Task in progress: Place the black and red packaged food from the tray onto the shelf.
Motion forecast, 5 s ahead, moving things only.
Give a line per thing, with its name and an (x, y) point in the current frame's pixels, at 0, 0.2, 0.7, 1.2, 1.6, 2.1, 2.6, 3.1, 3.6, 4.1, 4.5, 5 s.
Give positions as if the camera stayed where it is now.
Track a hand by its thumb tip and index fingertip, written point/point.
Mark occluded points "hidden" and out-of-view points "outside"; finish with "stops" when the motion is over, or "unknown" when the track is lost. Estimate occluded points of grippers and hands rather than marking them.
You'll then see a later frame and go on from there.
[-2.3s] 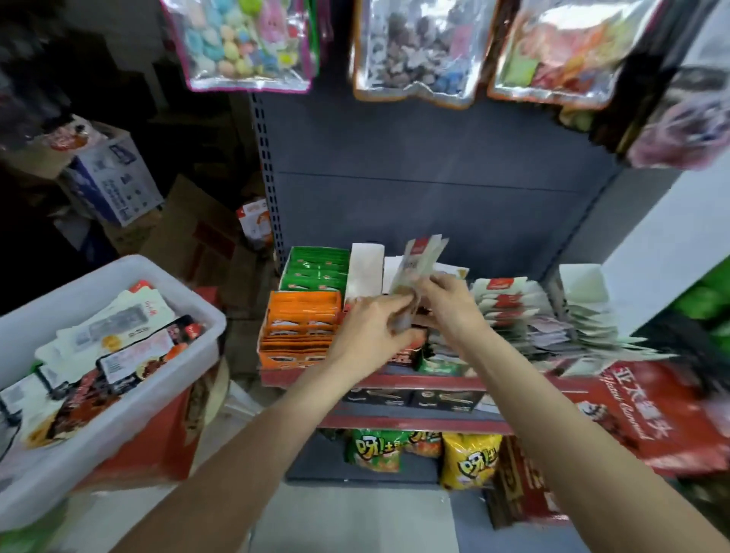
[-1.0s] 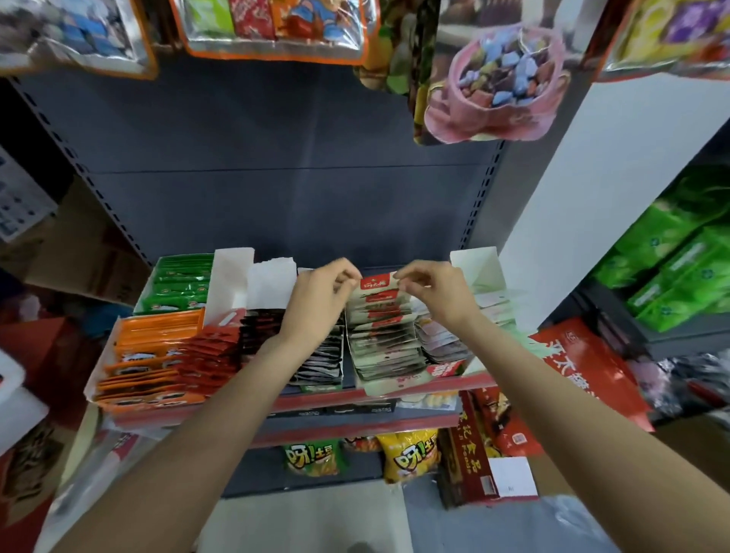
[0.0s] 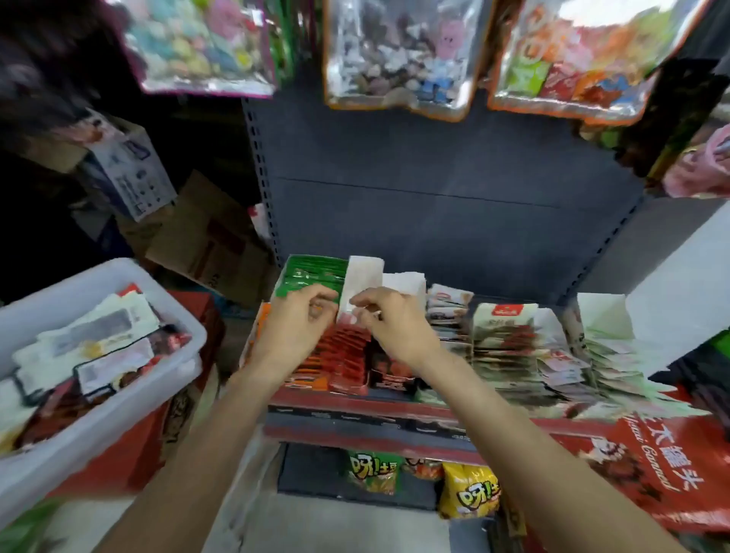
pale green enoki mushroom packets: (96, 332) (96, 332) (96, 332) (92, 328) (61, 323) (115, 295) (357, 289) (529, 281) (534, 301) (524, 305) (526, 312) (519, 316)
left hand: (331, 306)/(340, 298) (174, 320)/(185, 314) (59, 352)/(50, 325) (56, 346)/(45, 327) (31, 328)/(32, 311) (74, 299)/(89, 294) (332, 306)/(331, 290) (496, 287)/(497, 269) (502, 298)/(499, 288) (484, 303)/(485, 297) (487, 307)/(495, 301) (495, 321)/(498, 317)
right hand: (357, 306)/(349, 300) (217, 319)/(213, 307) (90, 363)/(122, 336) (90, 348)/(116, 343) (38, 295)/(57, 318) (121, 301)/(115, 290) (369, 304)/(368, 288) (537, 300)/(536, 284) (531, 319)/(529, 318) (540, 309)/(537, 309) (527, 325)/(524, 307) (525, 326)/(515, 324)

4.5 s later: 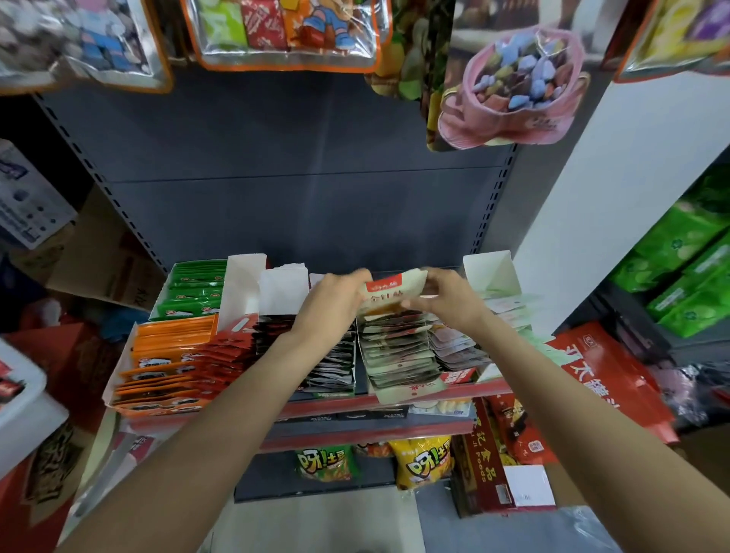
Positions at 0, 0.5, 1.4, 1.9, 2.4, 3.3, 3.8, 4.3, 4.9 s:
pale green enoki mushroom packets: (389, 292) (388, 296) (294, 305) (294, 305) (294, 305) (294, 305) (294, 305) hidden hidden
pale green enoki mushroom packets: outside outside outside outside outside outside (119, 291) (291, 276) (386, 252)
left hand: (357, 291)/(365, 284) (374, 304)/(380, 297) outside outside outside outside (35, 332)/(43, 293) (256, 288)/(253, 266) (355, 257)/(354, 246)
right hand: (403, 302)/(401, 283) (406, 302)/(399, 302) outside outside outside outside (87, 270)/(90, 272) (309, 283)/(308, 288) (413, 257)/(414, 264)

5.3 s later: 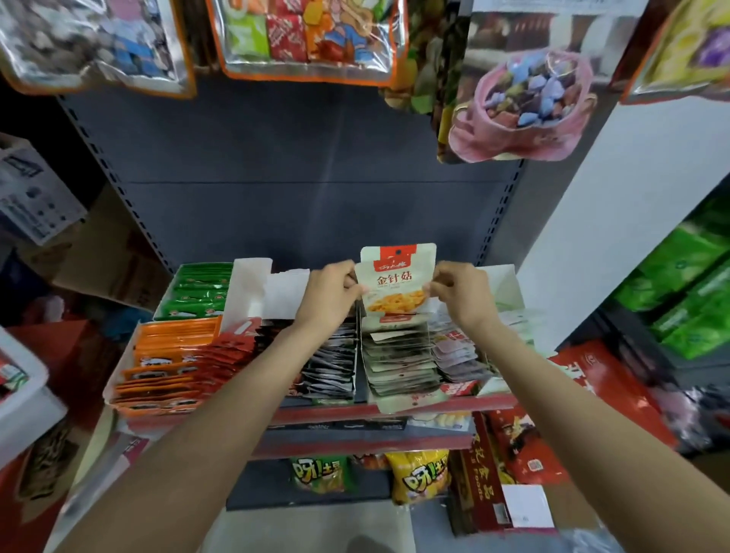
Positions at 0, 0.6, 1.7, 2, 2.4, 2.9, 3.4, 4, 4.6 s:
pale green enoki mushroom packets: (395, 285) (393, 300) hidden hidden hidden hidden hidden (393, 296) (393, 296)
red snack packets: outside outside outside outside outside outside outside (82, 286) (227, 284)
left hand: (364, 285)/(363, 280) (375, 300)/(377, 300) outside outside outside outside outside (14, 310)/(41, 288) (195, 279)/(194, 266)
right hand: (427, 285)/(431, 291) (411, 301)/(408, 305) outside outside outside outside outside (18, 295)/(28, 296) (212, 297)/(207, 278)

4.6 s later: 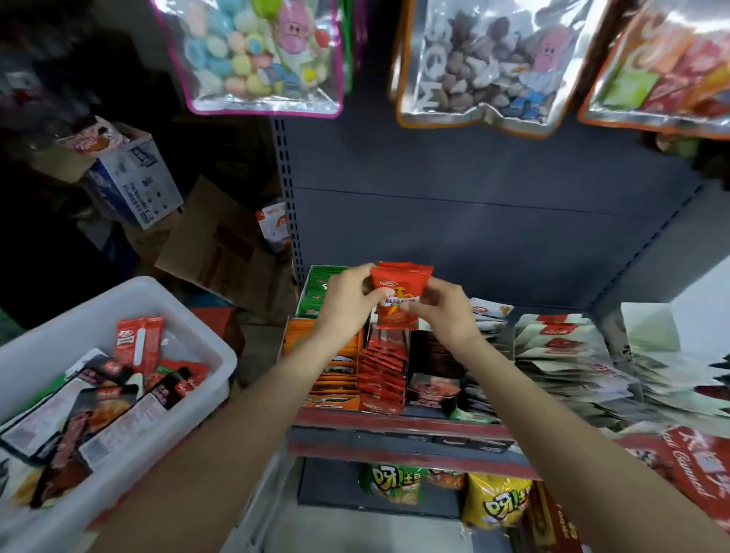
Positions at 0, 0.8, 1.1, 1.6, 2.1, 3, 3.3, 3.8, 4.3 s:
red snack packets: (398, 294) (390, 320) (388, 319) (388, 322) (386, 328) (395, 326) stops
red snack packets: (138, 343) (138, 343) (138, 343) (138, 343) (138, 343) (138, 343) (138, 343) (141, 346) (64, 313)
left hand: (393, 289)/(387, 276) (378, 342)/(374, 334) (371, 346)/(378, 342) (368, 353)/(374, 340) (369, 329)/(375, 326) (122, 357)/(135, 345) (108, 391)/(114, 356) (134, 343)/(131, 349) (29, 287)/(32, 292)
right hand: (400, 306)/(399, 288) (399, 312)/(391, 314) (398, 313)/(388, 315) (400, 317)/(389, 316) (397, 324)/(390, 324) (181, 352)/(174, 335) (152, 373)/(167, 354) (162, 356)/(174, 353) (134, 273)/(126, 278)

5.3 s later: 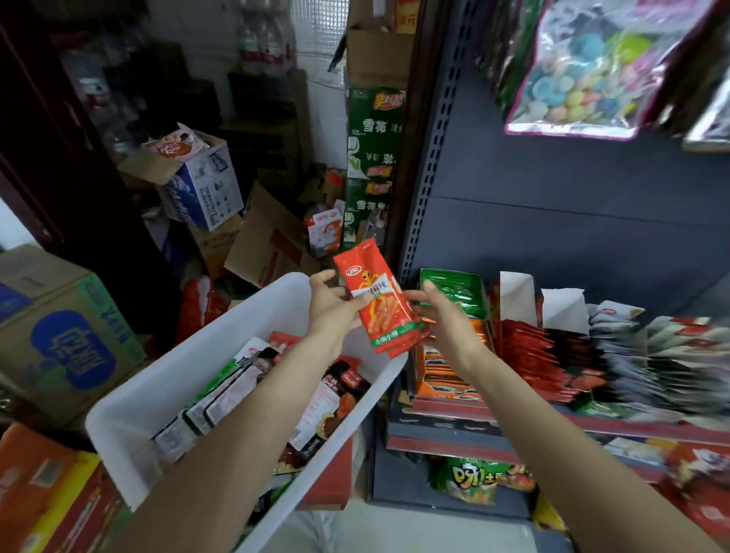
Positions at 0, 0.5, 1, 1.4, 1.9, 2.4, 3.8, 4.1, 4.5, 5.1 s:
red snack packets: (379, 298) (534, 283) (530, 293) (522, 302) (514, 317) (521, 321) stops
red snack packets: (285, 341) (285, 341) (285, 341) (285, 341) (285, 341) (285, 341) (317, 308) (340, 288) (330, 315) (378, 297)
left hand: (372, 295)/(344, 273) (534, 288)/(524, 261) (537, 297)/(526, 271) (527, 302)/(526, 284) (513, 307)/(512, 297) (375, 320)/(378, 315) (304, 345)/(285, 297) (315, 319)/(311, 282) (306, 311)/(316, 303) (341, 275)/(338, 275)
right hand: (414, 292)/(398, 296) (545, 300)/(546, 293) (547, 306)/(542, 290) (538, 302)/(529, 299) (532, 312)/(526, 312) (416, 320)/(400, 311) (333, 293)/(332, 290) (359, 280)/(361, 277) (333, 318)/(334, 271) (398, 288)/(395, 293)

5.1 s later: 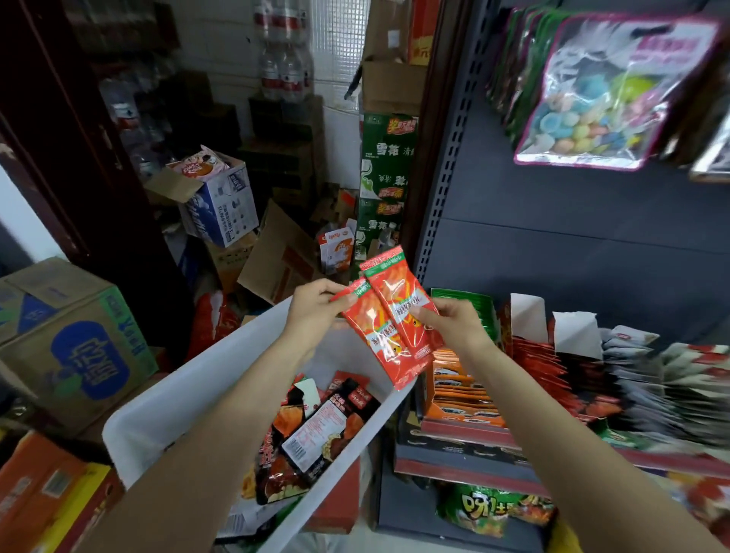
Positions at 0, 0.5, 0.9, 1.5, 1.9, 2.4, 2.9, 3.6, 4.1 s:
red snack packets: (390, 316) (490, 308) (561, 307) (587, 307) (562, 320) (560, 318) (538, 325) stops
left hand: (355, 293)/(352, 294) (474, 284)/(447, 268) (527, 302)/(518, 299) (531, 335)/(529, 328) (522, 345)/(527, 342) (527, 329)/(528, 325) (523, 331)/(525, 327) (500, 322)/(498, 316) (318, 398)/(309, 378)
right hand: (410, 307)/(407, 313) (500, 312)/(499, 301) (580, 310)/(581, 300) (602, 306)/(602, 293) (572, 317)/(556, 305) (571, 310)/(550, 303) (541, 331)/(528, 321) (529, 321)/(514, 315) (347, 380)/(346, 366)

